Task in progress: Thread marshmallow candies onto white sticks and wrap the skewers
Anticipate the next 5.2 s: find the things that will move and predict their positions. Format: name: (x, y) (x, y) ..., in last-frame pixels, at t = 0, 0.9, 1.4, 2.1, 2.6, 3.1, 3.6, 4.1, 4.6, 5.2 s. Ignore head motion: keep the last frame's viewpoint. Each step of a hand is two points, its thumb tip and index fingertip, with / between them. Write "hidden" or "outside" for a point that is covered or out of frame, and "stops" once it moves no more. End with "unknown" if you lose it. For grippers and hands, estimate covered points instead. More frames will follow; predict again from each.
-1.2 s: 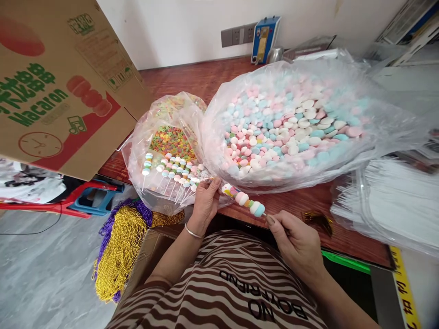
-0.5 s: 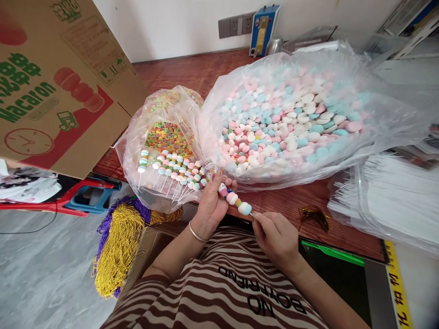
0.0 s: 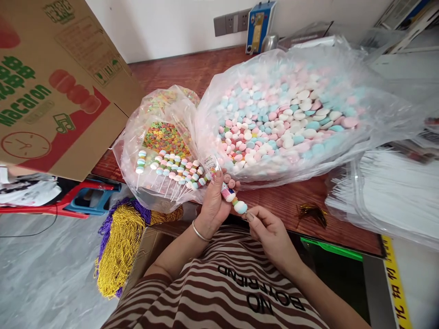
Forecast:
marshmallow candy skewer: (230, 196) (229, 195) (225, 191) (221, 175) (222, 175) (236, 172) (244, 178) (247, 191) (254, 184) (259, 186)
clear printed candy wrapper: (217, 175) (222, 186) (221, 187) (221, 174) (221, 175) (236, 170) (243, 176) (246, 188) (254, 182) (261, 185)
left hand: (222, 168)/(225, 172) (219, 162)/(220, 166) (220, 161)/(221, 167) (240, 174)/(240, 173) (256, 187)/(263, 181) (253, 192)/(256, 187) (259, 196)/(259, 192) (263, 219)/(261, 216) (257, 196)/(253, 193) (244, 190)/(247, 190)
right hand: (249, 213)/(245, 222) (243, 212)/(241, 215) (244, 214)/(243, 218) (242, 206)/(238, 210) (250, 201)/(249, 192) (257, 211)/(253, 196) (259, 200)/(253, 205) (266, 215)/(256, 228) (297, 220)/(299, 226) (313, 219)/(308, 225)

